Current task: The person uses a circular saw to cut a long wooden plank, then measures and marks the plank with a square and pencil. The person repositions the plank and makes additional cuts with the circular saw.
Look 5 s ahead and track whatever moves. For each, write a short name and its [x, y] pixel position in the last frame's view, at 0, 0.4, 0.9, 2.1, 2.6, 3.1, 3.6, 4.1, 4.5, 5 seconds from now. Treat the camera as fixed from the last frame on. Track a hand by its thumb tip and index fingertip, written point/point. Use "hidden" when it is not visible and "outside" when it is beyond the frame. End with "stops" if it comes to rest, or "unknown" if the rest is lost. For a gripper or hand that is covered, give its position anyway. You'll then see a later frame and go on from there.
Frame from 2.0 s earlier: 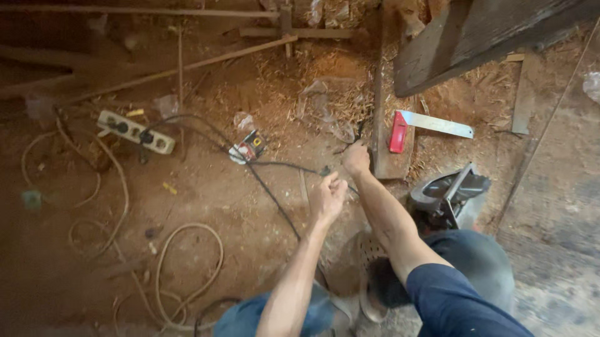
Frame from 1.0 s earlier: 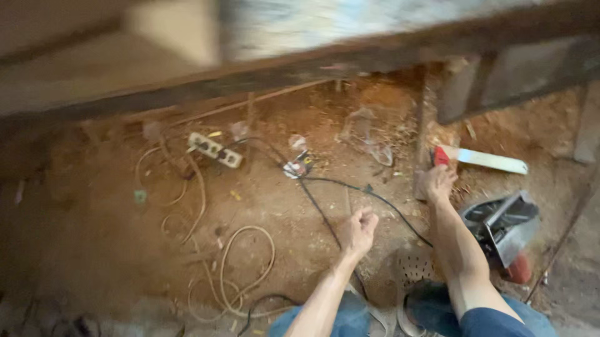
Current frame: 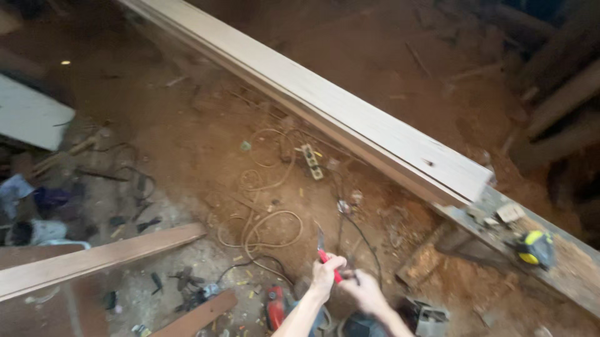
try square with red handle: [323, 256] [245, 193] [194, 108] [135, 8] [141, 9] [138, 8] outside outside outside [100, 8]
dark pencil: [356, 278] [338, 195] [254, 96] outside outside outside outside outside outside [138, 36]
long pale wooden plank: [305, 91] [305, 91] [305, 91] [312, 84] [307, 83] [293, 86] [287, 96] [285, 106] [281, 101] [385, 127]
left hand: [342, 258]/[340, 262] [263, 194]/[261, 190] [211, 104]/[209, 107] outside/[143, 9] outside/[142, 8] outside/[137, 1] outside outside outside [96, 26]/[102, 27]
right hand: [343, 284]/[343, 277] [325, 208]/[337, 215] [249, 112]/[258, 113] [144, 6]/outside [136, 1]/outside [138, 1]/outside [138, 9]/outside [140, 5]/outside outside [132, 33]/[134, 41]

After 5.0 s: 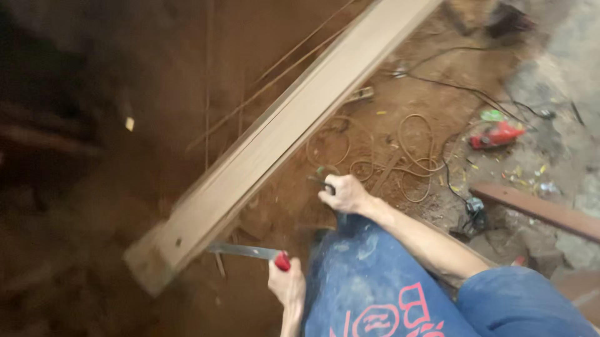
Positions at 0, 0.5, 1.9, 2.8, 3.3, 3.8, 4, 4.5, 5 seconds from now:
try square with red handle: [258, 253] [388, 133] outside outside outside outside outside outside outside
dark pencil: [324, 185] [417, 126] outside outside outside outside outside outside outside
left hand: [292, 255]/[285, 253] [391, 151]/[389, 143] outside outside outside outside outside outside outside
right hand: [320, 193]/[330, 191] [408, 128]/[412, 131] outside outside outside outside outside outside outside

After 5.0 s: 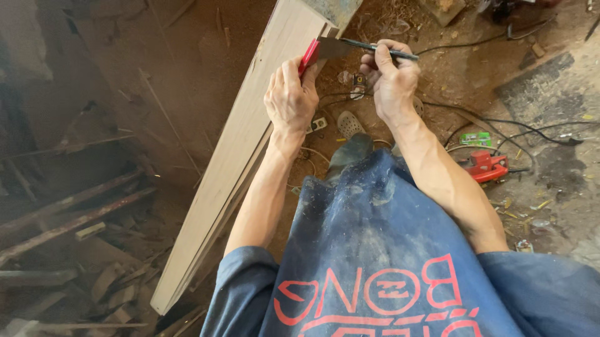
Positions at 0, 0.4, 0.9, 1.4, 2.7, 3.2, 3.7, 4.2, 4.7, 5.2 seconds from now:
try square with red handle: [325, 49] [330, 50] [317, 155] [249, 249] [167, 303] [170, 299] stops
dark pencil: [380, 50] [429, 29] [328, 152] [250, 240] [159, 300] stops
left hand: [315, 65]/[301, 61] [314, 68]/[299, 66] [308, 157]/[310, 159] [250, 261]/[260, 249] [166, 292]/[171, 301] [163, 297]/[167, 305] stops
right hand: [381, 47]/[379, 44] [413, 24]/[402, 31] [319, 166]/[323, 153] [255, 247]/[258, 240] [161, 301]/[160, 297] stops

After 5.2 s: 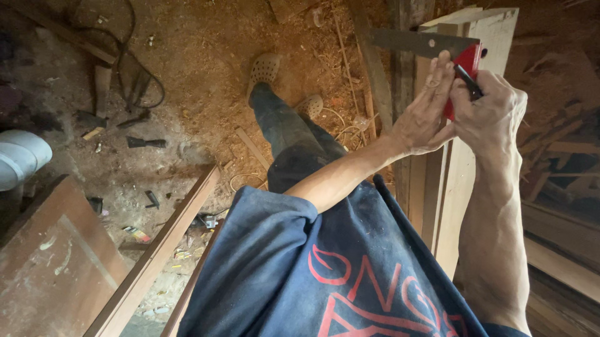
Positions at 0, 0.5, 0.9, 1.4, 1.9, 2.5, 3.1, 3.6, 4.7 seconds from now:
try square with red handle: [441, 46] [440, 46] [428, 46] [429, 47] [440, 46] [439, 45] [430, 43] [426, 43] [441, 259]
dark pencil: [469, 81] [459, 48] [450, 12] [448, 12] [509, 49] [496, 67] [450, 18] [439, 16] [407, 289]
left hand: [466, 127]/[446, 67] [466, 121]/[446, 64] [468, 119]/[448, 62] [468, 121]/[449, 63] [470, 122]/[448, 65] [467, 126]/[444, 66] [468, 119]/[446, 64] [471, 116]/[449, 59] [404, 324]/[420, 300]
right hand: [464, 82]/[467, 93] [547, 44]/[535, 41] [439, 27]/[441, 20] [451, 35]/[457, 25] [465, 76]/[490, 69] [463, 75]/[479, 82] [448, 38]/[451, 15] [447, 40]/[453, 24] [401, 286]/[402, 275]

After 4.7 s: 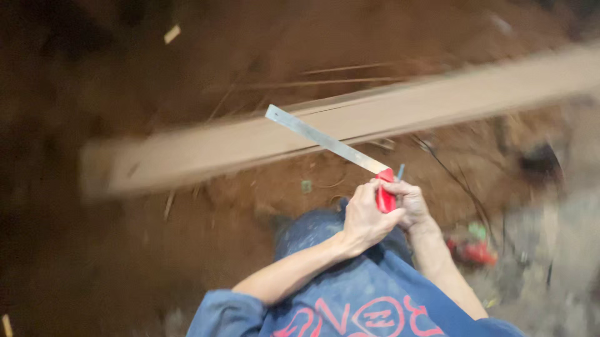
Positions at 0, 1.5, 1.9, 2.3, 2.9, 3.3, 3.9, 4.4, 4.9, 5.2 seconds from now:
try square with red handle: [342, 150] [590, 59] [564, 24] outside [547, 20] [563, 32] outside outside outside outside
dark pencil: [399, 174] [548, 67] [532, 38] [548, 26] [508, 38] [522, 50] [577, 55] outside outside outside
long pale wooden plank: [366, 114] [472, 95] [456, 93] [475, 83] [454, 93] [461, 111] [480, 100] outside stops
left hand: [402, 210]/[383, 181] [459, 111]/[467, 79] [459, 100]/[452, 70] [476, 99]/[446, 71] [412, 123]/[438, 74] [418, 141]/[445, 94] [456, 132]/[472, 80] outside outside outside
right hand: [388, 184]/[380, 178] [526, 72]/[571, 58] [517, 52]/[555, 26] [531, 34]/[569, 6] [502, 50]/[528, 24] [515, 59]/[542, 37] [563, 56]/[595, 49] outside outside outside

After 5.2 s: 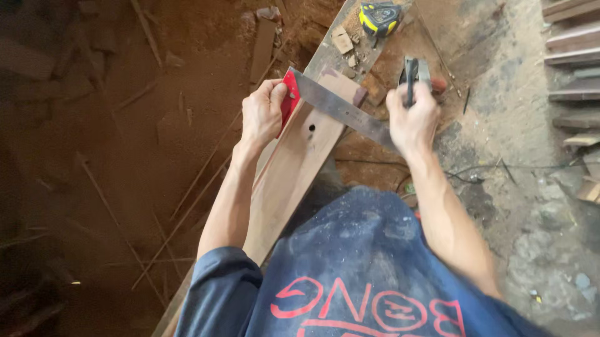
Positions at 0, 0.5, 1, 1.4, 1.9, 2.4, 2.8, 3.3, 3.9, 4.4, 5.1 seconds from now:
try square with red handle: [328, 103] [337, 107] [329, 96] [317, 86] [317, 83] [317, 84] [317, 83] [326, 85] [283, 47] [312, 98] [311, 87]
dark pencil: [410, 82] outside [391, 56] [360, 82] [354, 74] [355, 73] [350, 71] [383, 72] [408, 99] [396, 113] [394, 100]
yellow and black tape measure: [380, 18] outside outside outside outside outside outside hidden hidden hidden hidden
left hand: [281, 82]/[283, 81] [301, 99]/[294, 90] [302, 97]/[297, 90] [303, 92]/[300, 88] [306, 89]/[300, 84] [303, 90]/[298, 85] [303, 89]/[296, 83] [304, 88]/[295, 82] [302, 84]/[284, 78] [362, 156]/[349, 120] [352, 149]/[343, 109]
right hand: [392, 92]/[400, 91] [378, 8]/outside [394, 46]/[378, 59] [353, 82]/[354, 79] [349, 73]/[350, 70] [348, 71]/[349, 69] [343, 70]/[345, 68] [373, 71]/[373, 67] [394, 98]/[382, 106] [364, 130]/[388, 133] [369, 110]/[379, 118]

